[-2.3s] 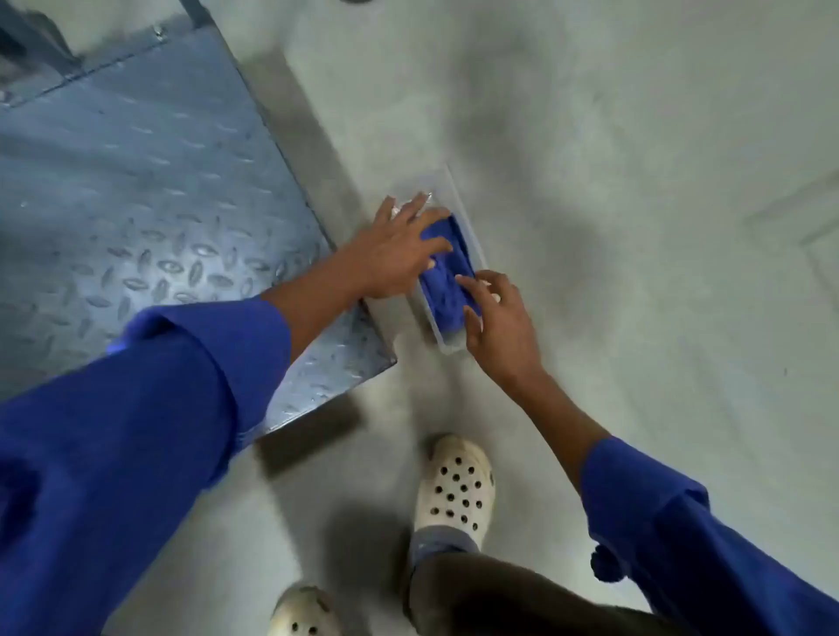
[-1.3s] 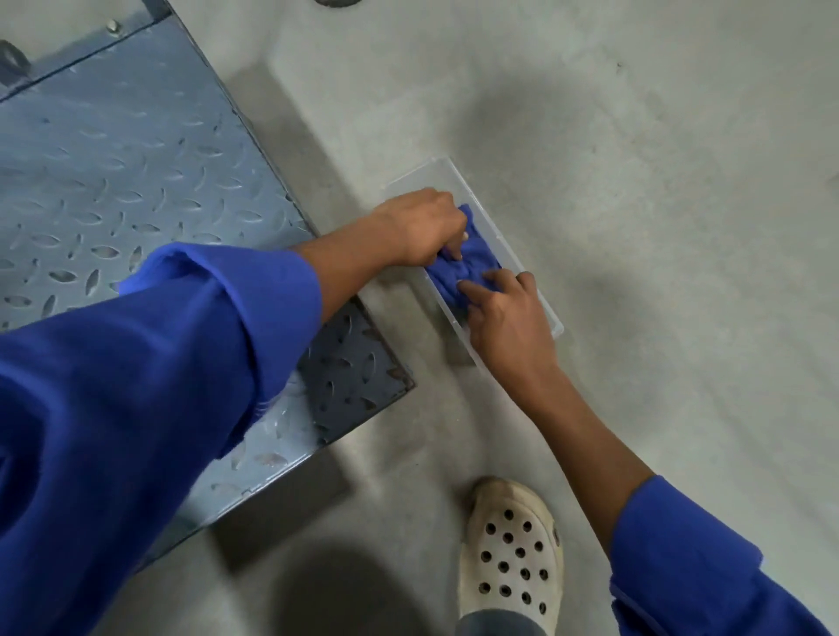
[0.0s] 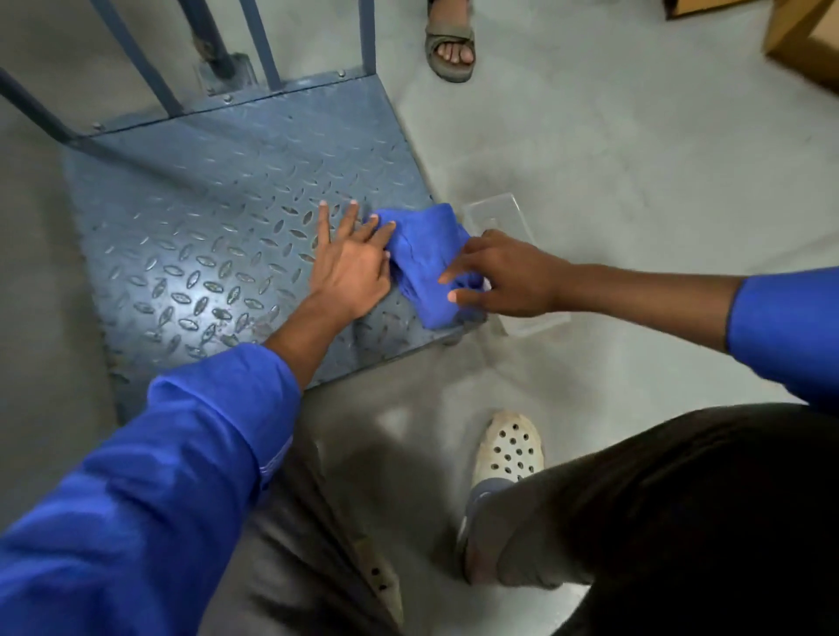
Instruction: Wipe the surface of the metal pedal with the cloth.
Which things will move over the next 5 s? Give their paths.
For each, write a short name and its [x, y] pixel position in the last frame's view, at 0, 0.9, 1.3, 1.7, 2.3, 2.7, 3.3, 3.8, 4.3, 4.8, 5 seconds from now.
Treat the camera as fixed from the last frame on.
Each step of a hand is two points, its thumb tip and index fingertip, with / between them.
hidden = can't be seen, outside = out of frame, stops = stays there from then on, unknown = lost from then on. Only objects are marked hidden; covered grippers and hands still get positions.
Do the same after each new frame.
blue cloth: [430, 260] [432, 290] [417, 261] [418, 251] [406, 283] [402, 280] [421, 284] [440, 269] [425, 275] [391, 270] [426, 291]
left hand: [382, 252]/[387, 220] [374, 286]/[355, 251] [367, 285]/[350, 250] [361, 291]/[350, 251] [353, 284]/[335, 253] [347, 271]/[331, 245] [402, 253]/[399, 240] [448, 231]/[443, 206] [369, 272]/[355, 238] [349, 274]/[337, 243] [350, 273]/[338, 240]
right hand: [451, 292]/[445, 277] [417, 303]/[426, 263] [399, 262]/[402, 229] [404, 248]/[411, 216] [389, 263]/[401, 233] [416, 267]/[434, 238] [426, 294]/[446, 268] [447, 288]/[488, 253] [412, 272]/[426, 237] [378, 265]/[377, 228] [418, 289]/[418, 251]

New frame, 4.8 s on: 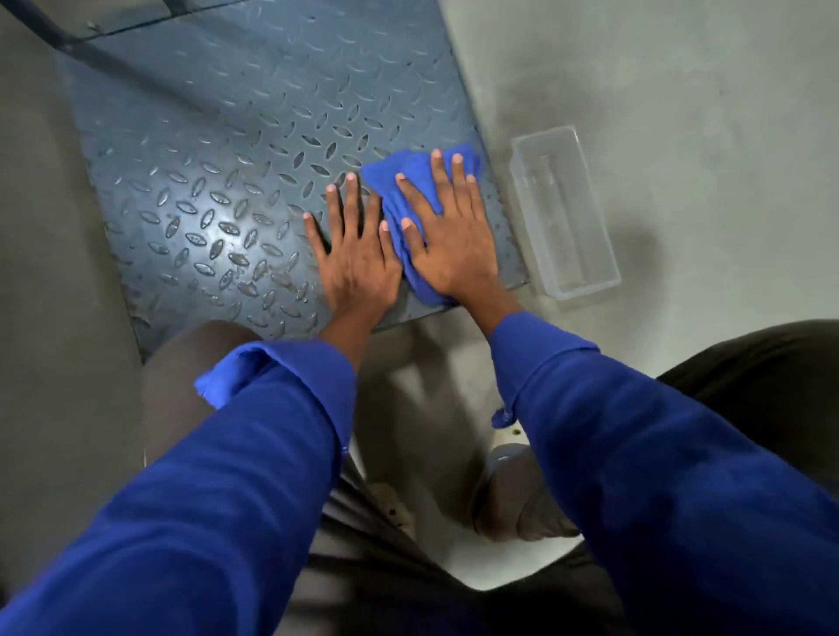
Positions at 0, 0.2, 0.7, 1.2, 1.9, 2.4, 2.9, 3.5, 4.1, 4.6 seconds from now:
blue cloth: [425, 219] [463, 246] [462, 220] [444, 203] [395, 159] [406, 113] [394, 76] [401, 40] [350, 58] [398, 28]
left hand: [377, 221]/[365, 184] [379, 221]/[367, 181] [366, 198]/[354, 156] [365, 194]/[353, 153] [340, 161]/[320, 120] [339, 150]/[320, 109] [337, 128]/[318, 86] [335, 118]/[314, 76] [295, 105]/[254, 63] [292, 99]/[249, 58]
right hand: [410, 213]/[411, 168] [454, 243]/[457, 199] [453, 211]/[457, 166] [436, 194]/[435, 149] [384, 152]/[382, 107] [388, 110]/[391, 63] [383, 69]/[387, 24] [380, 32]/outside [337, 48]/[325, 10] [379, 18]/outside

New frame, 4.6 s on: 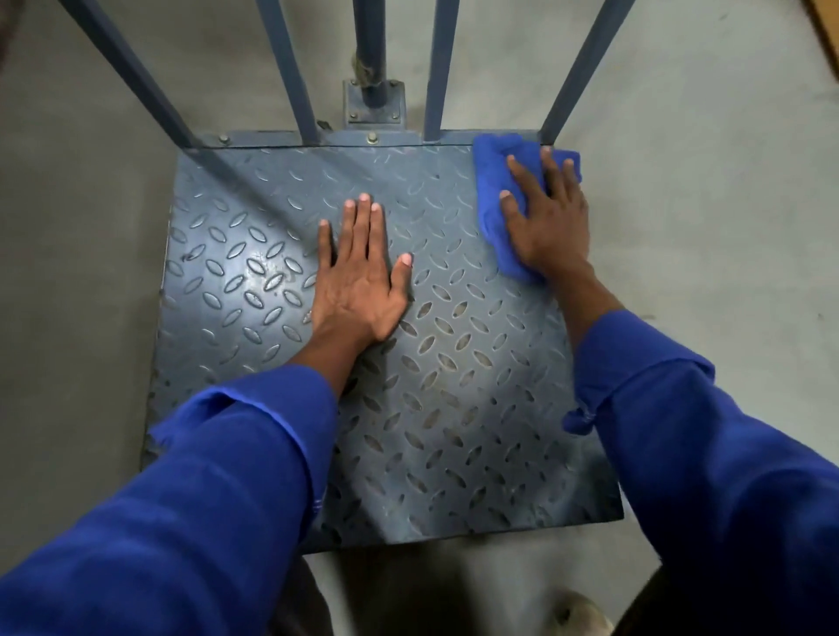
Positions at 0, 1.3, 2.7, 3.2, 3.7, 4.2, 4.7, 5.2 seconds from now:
blue cloth: [520, 199] [463, 215] [517, 311] [534, 372] [552, 428] [530, 442] [486, 409] [462, 364]
left hand: [401, 247]/[369, 199] [395, 247]/[371, 201] [414, 343]/[391, 293] [412, 345]/[394, 292] [409, 394]/[391, 343] [375, 413]/[367, 364] [353, 373]/[348, 321] [355, 362]/[347, 309]
right hand: [507, 190]/[517, 160] [441, 208]/[450, 168] [505, 303]/[517, 261] [509, 359]/[534, 317] [523, 413]/[559, 373] [500, 429]/[539, 395] [456, 394]/[491, 353] [432, 359]/[452, 309]

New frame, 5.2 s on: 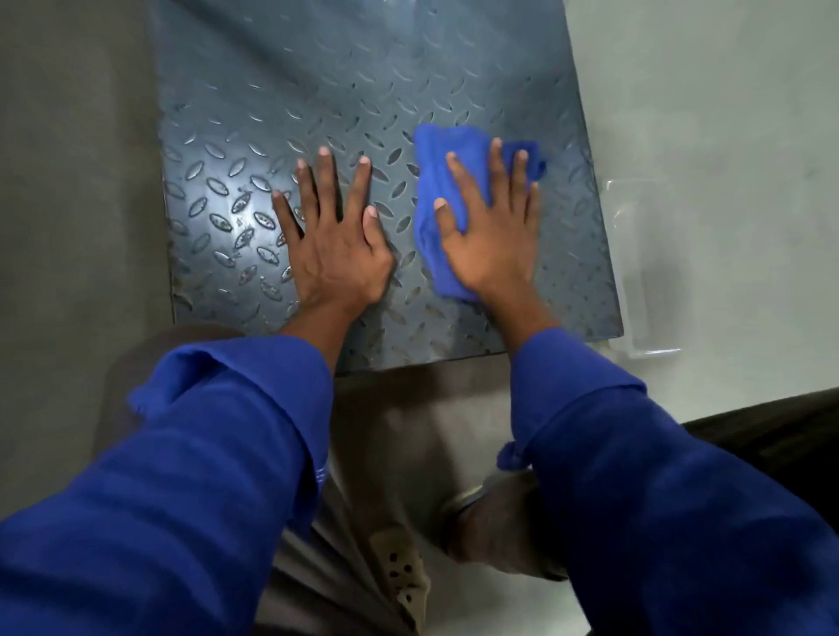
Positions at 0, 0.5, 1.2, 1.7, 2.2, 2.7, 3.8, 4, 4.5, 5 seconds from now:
blue cloth: [469, 203] [456, 190] [427, 122] [438, 80] [399, 56] [343, 47] [403, 128] [419, 147] [433, 188] [421, 190]
left hand: [365, 204]/[352, 152] [365, 150]/[358, 100] [370, 129]/[349, 80] [361, 86]/[338, 37] [352, 65]/[330, 20] [301, 65]/[273, 14] [290, 134]/[268, 86] [291, 131]/[268, 81] [292, 134]/[267, 85] [291, 219]/[268, 170]
right hand: [440, 198]/[457, 148] [440, 187]/[443, 139] [408, 124]/[403, 74] [403, 78]/[417, 33] [369, 53]/[365, 16] [308, 38]/outside [381, 116]/[390, 75] [390, 135]/[405, 92] [407, 179]/[422, 136] [388, 180]/[404, 138]

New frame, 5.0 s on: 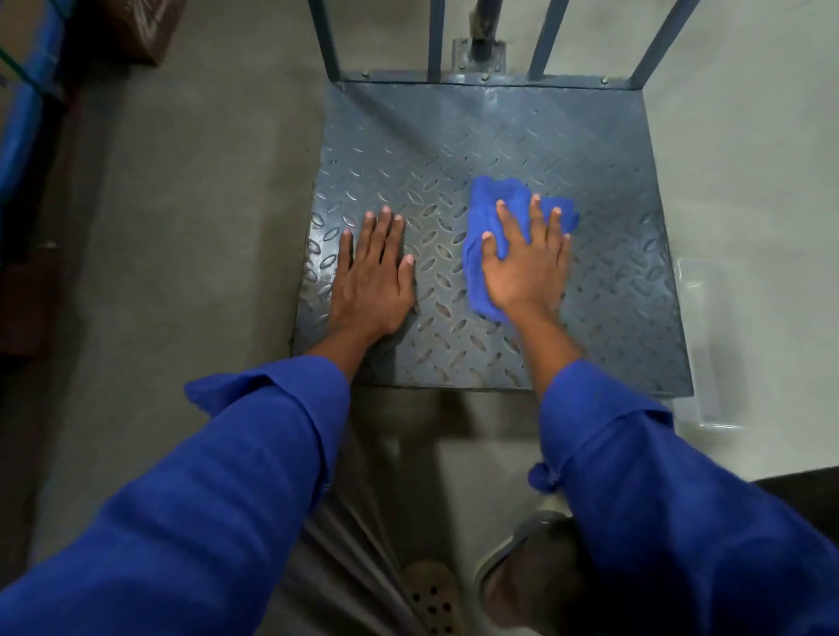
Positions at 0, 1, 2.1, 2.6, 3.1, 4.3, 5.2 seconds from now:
blue cloth: [513, 243] [461, 332] [453, 283] [419, 304] [449, 341] [419, 236] [432, 272]
left hand: [404, 253]/[392, 214] [403, 254]/[391, 216] [370, 284]/[367, 244] [361, 283]/[356, 247] [362, 285]/[360, 245] [365, 282]/[346, 247] [370, 311]/[343, 276]
right hand: [488, 232]/[504, 201] [440, 327]/[452, 289] [424, 278]/[440, 237] [387, 300]/[406, 256] [416, 334]/[443, 292] [395, 244]/[384, 201] [419, 287]/[397, 245]

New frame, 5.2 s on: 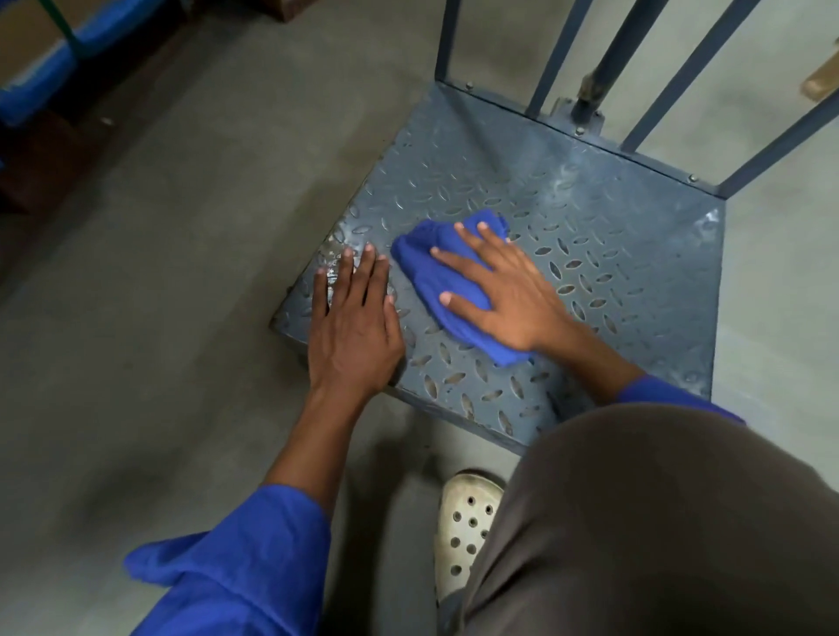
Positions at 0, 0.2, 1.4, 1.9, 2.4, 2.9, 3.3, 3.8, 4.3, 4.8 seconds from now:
blue cloth: [465, 282] [498, 209] [481, 160] [442, 135] [448, 120] [516, 157] [431, 125] [570, 173] [544, 189] [539, 195]
left hand: [387, 293]/[374, 250] [404, 273]/[387, 229] [428, 182]/[417, 144] [428, 184]/[413, 147] [427, 183]/[415, 145] [428, 181]/[416, 141] [429, 181]/[413, 149] [429, 178]/[417, 138] [430, 180]/[417, 145] [450, 194]/[428, 151]
right hand: [446, 291]/[440, 243] [469, 201]/[481, 168] [467, 152]/[477, 125] [433, 135]/[424, 113] [442, 122]/[421, 100] [507, 156]/[501, 128] [428, 118]/[423, 98] [548, 162]/[568, 146] [533, 182]/[544, 159] [522, 185]/[535, 159]

